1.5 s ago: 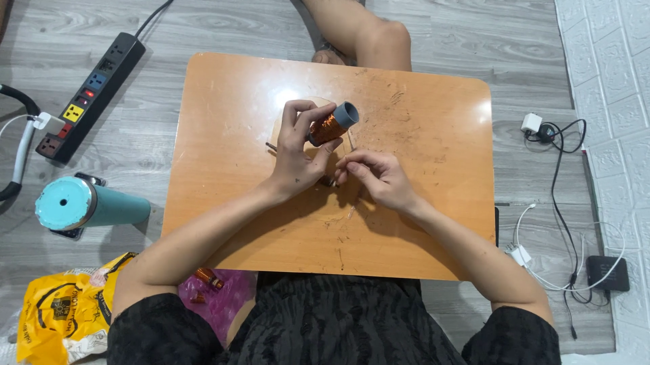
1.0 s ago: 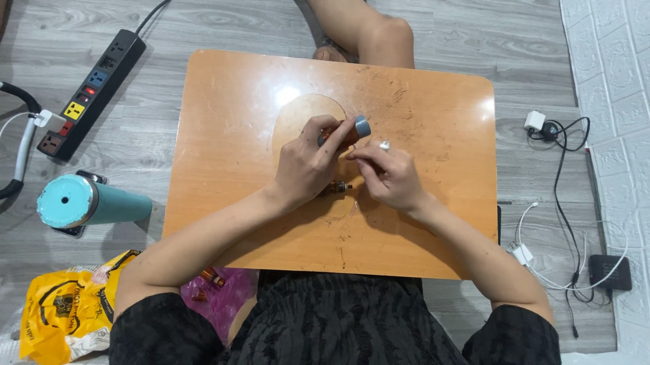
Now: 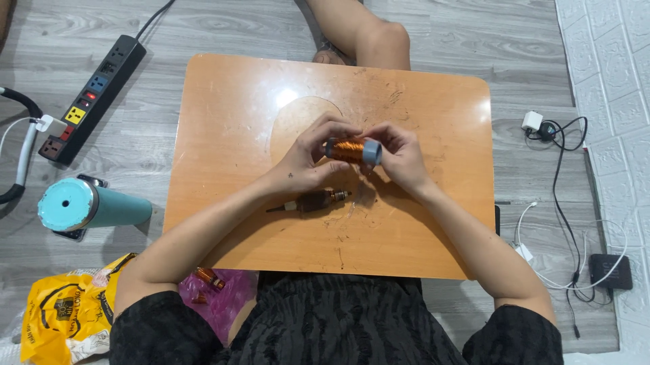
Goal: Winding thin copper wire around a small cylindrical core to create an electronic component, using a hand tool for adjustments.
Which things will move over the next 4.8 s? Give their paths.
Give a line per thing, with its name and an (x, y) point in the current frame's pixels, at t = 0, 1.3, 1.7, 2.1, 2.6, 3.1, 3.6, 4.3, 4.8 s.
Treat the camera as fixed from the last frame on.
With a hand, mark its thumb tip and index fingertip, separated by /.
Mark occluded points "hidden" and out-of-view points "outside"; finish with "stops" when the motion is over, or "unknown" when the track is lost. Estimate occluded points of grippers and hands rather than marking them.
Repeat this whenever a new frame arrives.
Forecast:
gray tube wound with copper wire: (351, 151) (288, 92) (319, 108) (350, 154) (341, 137) (360, 149) (357, 155) (353, 139) (347, 127)
dark motor armature with metal shaft: (314, 201) (384, 175) (406, 176) (406, 176) (406, 176) (406, 176) (406, 176) hidden hidden
left hand: (353, 162)/(361, 128) (301, 97)/(283, 70) (334, 120)/(319, 90) (348, 165)/(352, 138) (342, 153)/(341, 119) (356, 159)/(369, 122) (357, 166)/(369, 140) (360, 154)/(358, 122) (350, 145)/(354, 119)
right hand: (364, 140)/(361, 135) (388, 193)/(373, 187) (368, 145)/(386, 112) (364, 151)/(356, 123) (361, 152)/(353, 153) (378, 131)/(371, 132) (371, 146)/(370, 146) (366, 155)/(375, 155) (369, 141)/(359, 136)

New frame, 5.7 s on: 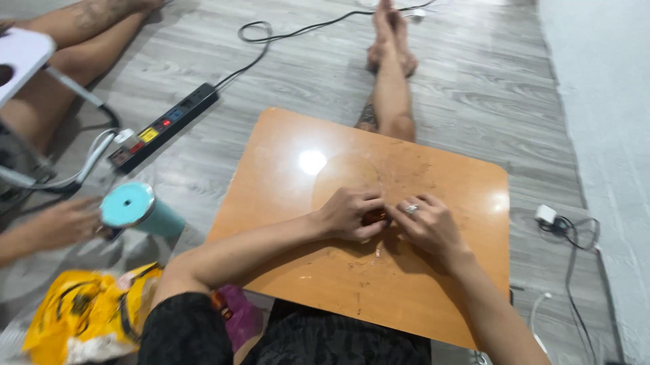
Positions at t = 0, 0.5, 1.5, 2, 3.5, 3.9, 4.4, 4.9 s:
gray tube wound with copper wire: (375, 216) (384, 214) (384, 173) (371, 160) (382, 180) (382, 187) (386, 189) (378, 195)
dark motor armature with metal shaft: hidden hidden (429, 201) (436, 197) (439, 225) (434, 222) (442, 221) (435, 220)
left hand: (387, 223)/(381, 214) (386, 226)/(394, 205) (379, 179)/(396, 166) (376, 164)/(378, 143) (393, 194)/(395, 163) (394, 190)/(393, 177) (396, 197)/(400, 175) (385, 217)/(384, 186)
right hand: (394, 213)/(390, 210) (404, 209)/(404, 214) (411, 200)/(420, 182) (410, 193)/(414, 178) (392, 214)/(387, 213) (389, 217)/(394, 215) (392, 210)/(399, 212) (390, 206)/(396, 208)

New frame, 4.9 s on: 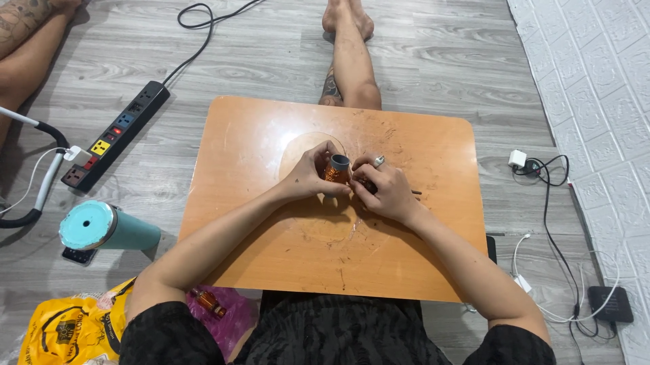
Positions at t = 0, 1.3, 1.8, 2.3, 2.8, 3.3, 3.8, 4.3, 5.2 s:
gray tube wound with copper wire: (336, 172) (358, 184) (338, 157) (345, 160) (344, 161) (277, 104) (261, 100) (235, 90) (235, 91)
dark motor armature with metal shaft: (374, 187) (392, 157) (370, 189) (367, 176) (353, 182) (369, 175) (399, 165) (380, 190) (385, 169)
left hand: (347, 193)/(341, 161) (355, 194)/(366, 173) (344, 166)/(345, 142) (352, 169)/(352, 144) (345, 171)/(347, 140) (279, 112)/(270, 82) (264, 99)/(255, 85) (228, 83)/(225, 75) (215, 80)/(231, 87)
right hand: (350, 181)/(357, 181) (393, 157)/(385, 135) (355, 199)/(360, 178) (367, 192)/(353, 182) (339, 198)/(342, 173) (360, 177)/(360, 158) (394, 147)/(398, 130) (367, 206)/(364, 179) (373, 176)/(370, 160)

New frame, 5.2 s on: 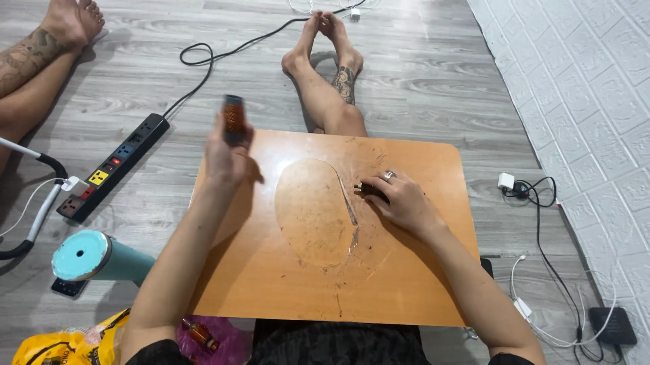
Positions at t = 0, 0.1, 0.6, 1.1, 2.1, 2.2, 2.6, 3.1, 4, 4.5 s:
gray tube wound with copper wire: (235, 120) (265, 132) (335, 179) (338, 182) (332, 195) (328, 188) (337, 184) (342, 207) (320, 184) (334, 189)
dark motor armature with metal shaft: (378, 190) (381, 190) (385, 205) stops
left hand: (216, 110)/(230, 116) (255, 120)/(262, 129) (329, 171)/(340, 168) (340, 187)/(336, 172) (348, 205)/(347, 183) (344, 195)/(340, 179) (336, 191)/(331, 171) (339, 213)/(342, 195) (329, 191)/(327, 178) (337, 198)/(331, 178)
right hand: (366, 196)/(363, 182) (363, 206)/(359, 182) (346, 220)/(348, 205) (342, 210)/(344, 208) (350, 199)/(345, 200) (356, 201)/(346, 201) (358, 202)/(349, 206) (358, 199)/(357, 198) (359, 204)/(359, 199) (354, 206)/(351, 200)

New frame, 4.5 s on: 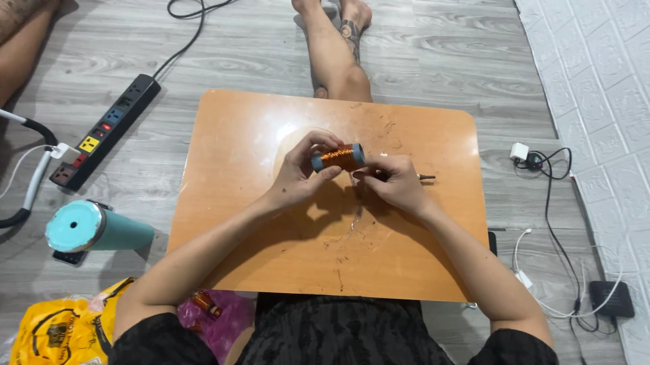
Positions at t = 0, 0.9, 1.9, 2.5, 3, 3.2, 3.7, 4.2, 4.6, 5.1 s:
gray tube wound with copper wire: (338, 158) (339, 179) (312, 140) (306, 125) (327, 140) (339, 157) (343, 195) (336, 159) (347, 169) (351, 185)
dark motor armature with metal shaft: (391, 176) (391, 176) (384, 158) (367, 194) (373, 174) (376, 169) (382, 160) (361, 208) (376, 187) (391, 171)
left hand: (341, 169)/(336, 146) (344, 190)/(343, 182) (319, 143)/(323, 123) (316, 137)/(311, 104) (314, 135)/(328, 120) (325, 148)/(343, 135) (347, 201)/(349, 180) (343, 169)/(341, 145) (345, 181)/(348, 149) (356, 203)/(354, 180)
right hand: (360, 176)/(357, 170) (354, 173)/(356, 171) (372, 164)/(361, 167) (353, 192)/(345, 187) (361, 178)/(359, 153) (364, 172)/(362, 161) (369, 161)/(379, 149) (346, 211)/(348, 196) (347, 197)/(366, 181) (375, 172)/(383, 152)

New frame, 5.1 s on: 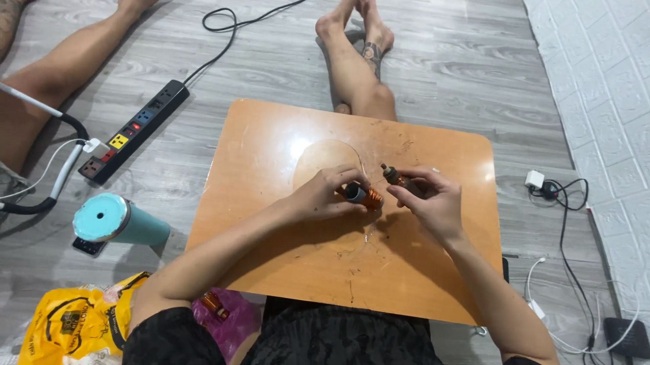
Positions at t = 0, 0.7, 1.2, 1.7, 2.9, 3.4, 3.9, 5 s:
gray tube wound with copper wire: (364, 196) (361, 172) (359, 172) (368, 200) (356, 176) (355, 179) (357, 187) (357, 201)
dark motor armature with metal shaft: (404, 185) (369, 204) (371, 200) (388, 189) (385, 198) (391, 200) (380, 215) (386, 194)
left hand: (368, 214)/(367, 191) (361, 180)/(354, 157) (358, 181)/(352, 157) (362, 213)/(368, 176) (365, 185)/(357, 155) (365, 181)/(365, 164) (370, 187)/(371, 174) (354, 209)/(362, 178)
right hand: (388, 184)/(397, 166) (355, 212)/(360, 190) (370, 217)/(366, 189) (384, 188)/(384, 170) (359, 209)/(369, 177) (380, 197)/(382, 187) (373, 211)/(371, 206) (376, 207)/(375, 185)

